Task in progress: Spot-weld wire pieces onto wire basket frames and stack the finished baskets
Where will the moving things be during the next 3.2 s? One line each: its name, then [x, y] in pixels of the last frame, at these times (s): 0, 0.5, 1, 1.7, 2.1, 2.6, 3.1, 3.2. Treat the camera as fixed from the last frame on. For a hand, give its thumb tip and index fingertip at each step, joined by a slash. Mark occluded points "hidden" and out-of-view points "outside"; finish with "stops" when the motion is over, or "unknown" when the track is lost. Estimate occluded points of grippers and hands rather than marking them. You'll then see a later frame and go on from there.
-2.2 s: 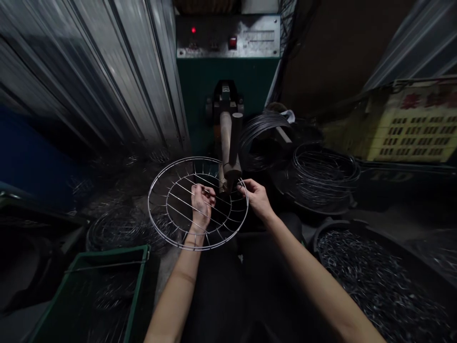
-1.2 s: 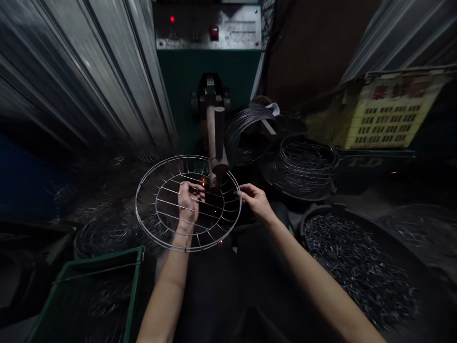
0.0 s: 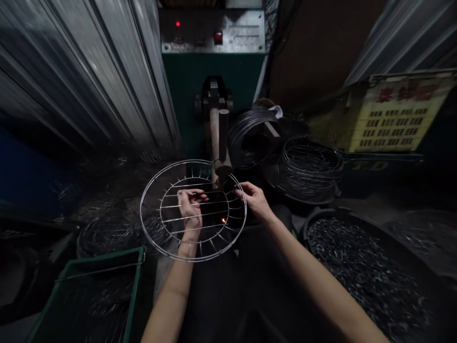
round wire basket with spokes: [193, 210] [191, 206] [193, 205] [190, 203] [191, 204] [192, 205] [192, 202] [189, 201]
right hand: [235, 190]/[235, 188] [232, 188]/[231, 187] [230, 188]/[230, 187] [227, 182]/[227, 182] [235, 190]/[235, 186] [231, 186]/[233, 184] stops

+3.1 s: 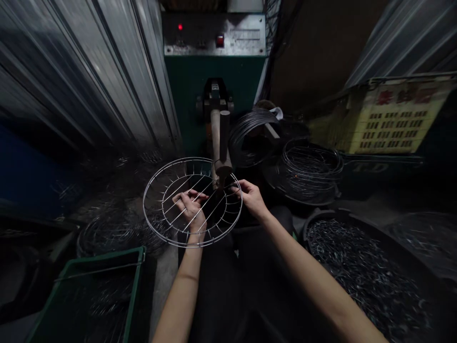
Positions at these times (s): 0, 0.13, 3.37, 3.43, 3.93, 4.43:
right hand: [231, 188]/[232, 187] [229, 187]/[230, 186] [274, 242]/[274, 235] [274, 238]/[274, 232] [278, 235]/[275, 228] [264, 241]/[262, 234]

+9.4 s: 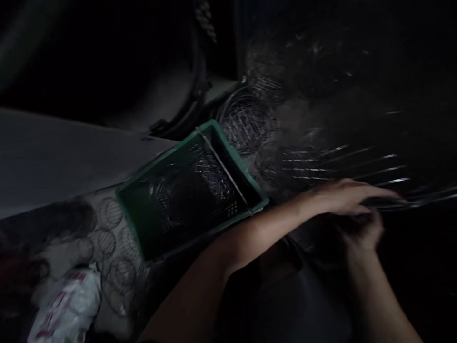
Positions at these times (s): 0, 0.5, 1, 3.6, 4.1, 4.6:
stack of wire baskets: [343, 176] hidden [161, 197] [139, 207] stops
loose wire rings: hidden hidden [299, 124] [299, 124] [297, 174] outside

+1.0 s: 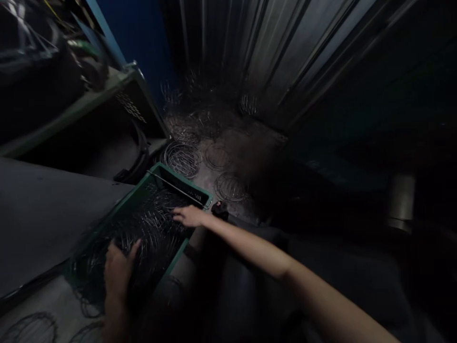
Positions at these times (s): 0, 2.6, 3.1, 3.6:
stack of wire baskets: [139, 238] [118, 259] stops
loose wire rings: [213, 154] [213, 154] [226, 177] outside
left hand: [142, 239]/[119, 237] [205, 229]/[201, 216] [208, 228]/[204, 219] [205, 225]/[201, 220]
right hand: [175, 218]/[174, 213] [220, 169]/[222, 165] [226, 175]/[228, 175] outside

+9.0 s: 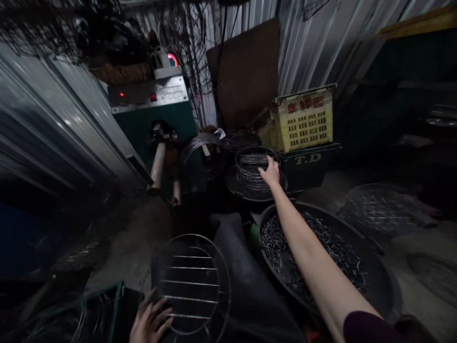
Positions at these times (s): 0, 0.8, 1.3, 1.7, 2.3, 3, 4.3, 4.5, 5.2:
round wire basket frame: [191, 288] [196, 293] [206, 266] [205, 259] [195, 261] [195, 250] [183, 230] [180, 228] [180, 224]
short wire pieces: hidden hidden hidden [289, 254] [291, 254] hidden [177, 228] [176, 225] [176, 223]
left hand: [153, 304]/[150, 295] [180, 332]/[163, 288] [194, 288]/[181, 255] [192, 269]/[184, 243] [183, 276]/[179, 248] [186, 260]/[182, 235] [172, 242]/[169, 226] [171, 240]/[166, 225] [171, 235]/[168, 221]
right hand: [262, 163]/[266, 156] [219, 245]/[218, 262] unknown

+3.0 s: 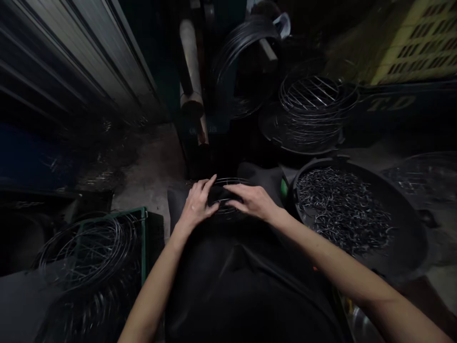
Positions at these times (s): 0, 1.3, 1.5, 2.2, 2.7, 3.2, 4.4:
round wire basket frame: [230, 194] [217, 171] [212, 168] [213, 163] [212, 160] [209, 153] [205, 152]
short wire pieces: hidden [209, 167] [208, 163] [208, 160] [207, 160] [208, 153] [202, 150]
left hand: [217, 202]/[214, 176] [200, 181]/[197, 163] [199, 179]/[194, 162] [199, 173]/[196, 157] [200, 171]/[196, 156] [201, 167]/[197, 152] [197, 161]/[192, 147]
right hand: [229, 200]/[223, 189] [219, 174]/[208, 175] [217, 172]/[206, 172] [213, 170]/[207, 168] [215, 169]/[208, 168] [215, 163]/[209, 161] [210, 157]/[203, 156]

